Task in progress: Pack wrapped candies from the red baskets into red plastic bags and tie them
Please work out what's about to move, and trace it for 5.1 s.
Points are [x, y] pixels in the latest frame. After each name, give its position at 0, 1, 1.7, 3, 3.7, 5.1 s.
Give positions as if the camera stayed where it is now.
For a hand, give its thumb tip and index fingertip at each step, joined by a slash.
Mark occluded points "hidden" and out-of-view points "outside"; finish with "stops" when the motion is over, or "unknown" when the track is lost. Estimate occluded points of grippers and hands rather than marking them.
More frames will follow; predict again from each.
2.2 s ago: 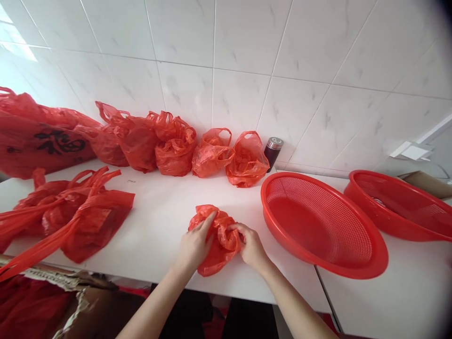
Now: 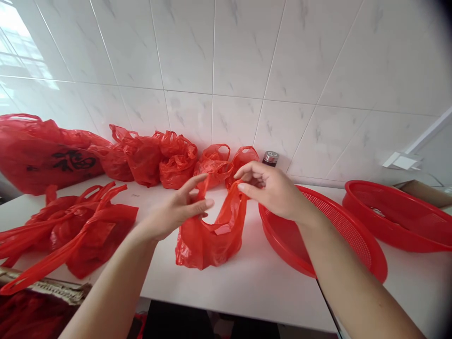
red plastic bag: [210, 237] [217, 235] [207, 240] [211, 238] [212, 252] [216, 245]
left hand: [212, 201]/[212, 180] [203, 218]/[209, 217] [178, 236]/[186, 236] [195, 224]/[199, 226] [187, 247]/[189, 253] [209, 241]/[212, 230]
right hand: [239, 184]/[235, 180] [221, 205]/[214, 196] [237, 212]/[238, 219] [229, 215]/[227, 217] [242, 208]/[237, 209] [228, 213]/[227, 214]

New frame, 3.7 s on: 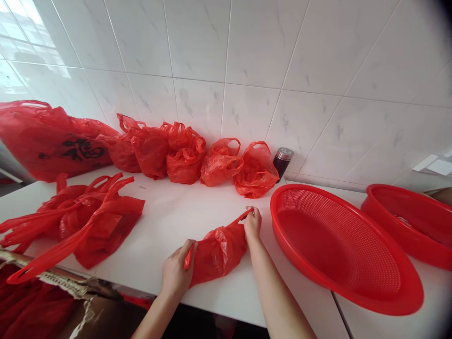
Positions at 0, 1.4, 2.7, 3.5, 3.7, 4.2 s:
left hand: [193, 246]/[195, 252] [215, 241]/[219, 229] [217, 225]/[225, 216] [214, 224]/[219, 229] [215, 222]/[217, 233] [206, 235]/[212, 235]
right hand: [251, 208]/[245, 209] [237, 213]/[235, 213] [228, 216]/[222, 217] [229, 218]/[228, 227] [231, 216]/[230, 226] [236, 210]/[231, 214]

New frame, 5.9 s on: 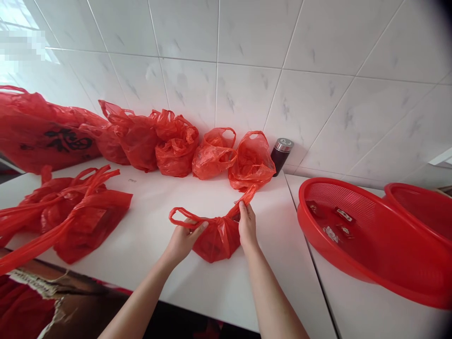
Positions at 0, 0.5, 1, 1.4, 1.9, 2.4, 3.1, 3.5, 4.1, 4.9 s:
red plastic bag: [216, 238] [212, 240] [210, 235] [212, 234] [178, 225] [120, 216] stops
red plastic bag: hidden hidden hidden hidden hidden hidden hidden [249, 165] [252, 146] [228, 219]
left hand: [207, 222]/[210, 222] [199, 218]/[203, 222] [176, 210]/[167, 197] [210, 219]/[210, 221] [179, 205]/[175, 206] [159, 214]/[157, 209] [186, 226]/[186, 223] [210, 229]/[215, 221] [248, 186]/[249, 179] [193, 226]/[192, 225]
right hand: [240, 202]/[234, 205] [228, 210]/[225, 218] [233, 205]/[225, 213] [222, 214]/[221, 211] [228, 210]/[231, 212] [226, 212]/[228, 214] [232, 200]/[229, 199] [247, 158]/[246, 153] [263, 137]/[261, 140] [269, 200]/[269, 197]

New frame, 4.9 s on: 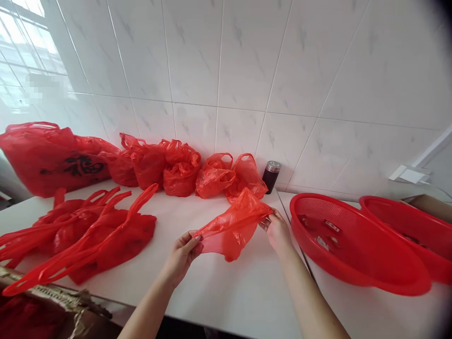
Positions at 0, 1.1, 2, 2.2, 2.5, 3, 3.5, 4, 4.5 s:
red plastic bag: [233, 229] [235, 268] [233, 261] [239, 257] [240, 268] [249, 277] [244, 272] [236, 263] [246, 264]
pink and white patterned candy packet: [323, 243] [323, 243] [323, 243] [323, 243] [323, 243] [323, 243] [293, 216] [251, 251] [253, 250]
left hand: [204, 236]/[202, 236] [197, 268]/[209, 256] [194, 266]/[210, 252] [196, 257]/[205, 232] [207, 260]/[212, 235] [216, 245]/[217, 238] [214, 243]/[215, 236] [217, 246]/[215, 233] [224, 248]/[220, 230]
right hand: [266, 211]/[265, 209] [282, 268]/[278, 251] [277, 251]/[262, 244] [278, 262]/[258, 247] [320, 255]/[310, 231] [295, 226]/[289, 213] [294, 218]/[293, 218] [273, 266]/[248, 246] [298, 225]/[288, 218]

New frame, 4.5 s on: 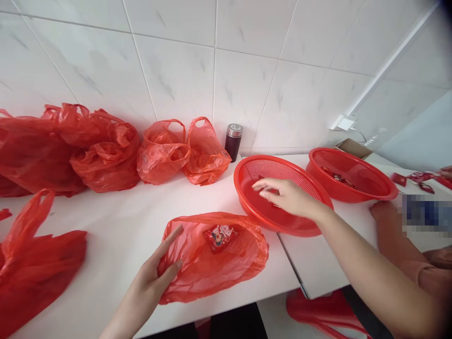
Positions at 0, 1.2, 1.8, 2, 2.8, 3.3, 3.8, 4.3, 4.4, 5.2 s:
red plastic bag: [213, 257] [209, 259] [211, 264] [213, 261] [209, 266] [207, 266] [204, 261] [196, 254] [184, 254] [177, 260]
red candy packet with gold circles: hidden hidden [258, 180] [244, 201] [197, 254] [197, 254] [197, 254] [197, 254] [193, 254] hidden
dark red candy with white label: [293, 194] [293, 194] [293, 194] [291, 195] [283, 200] [248, 211] [195, 234] [195, 234] [193, 236] hidden
left hand: [182, 254]/[177, 227] [171, 266]/[165, 237] [177, 280]/[164, 241] [178, 274]/[160, 239] [176, 272]/[156, 237] [169, 267]/[152, 237] [159, 269]/[151, 244] [136, 263]/[141, 264] [107, 248]/[110, 246] [92, 193]/[110, 193]
right hand: [263, 198]/[252, 191] [259, 183]/[254, 173] [262, 182]/[255, 172] [248, 207]/[235, 191] [284, 205]/[281, 201] [253, 216]/[254, 205] [239, 241]/[225, 238] [244, 239]/[240, 222] [245, 224]/[240, 209] [246, 171]/[230, 151]

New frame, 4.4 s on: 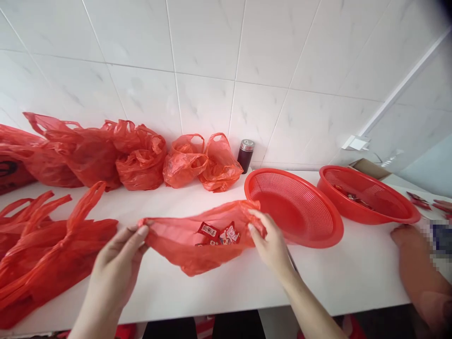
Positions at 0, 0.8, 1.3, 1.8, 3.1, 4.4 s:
red plastic bag: [201, 241] [201, 236] [196, 243] [186, 237] [198, 248] [202, 247]
left hand: [149, 225]/[150, 225] [154, 180]/[159, 184] [206, 200]/[209, 177] [192, 182]/[189, 200] [165, 231]/[175, 230] [194, 229]/[194, 231]
right hand: [253, 225]/[249, 212] [256, 176]/[245, 160] [218, 181]/[204, 176] [207, 190]/[200, 185] [212, 218]/[218, 219] [205, 228]/[210, 227]

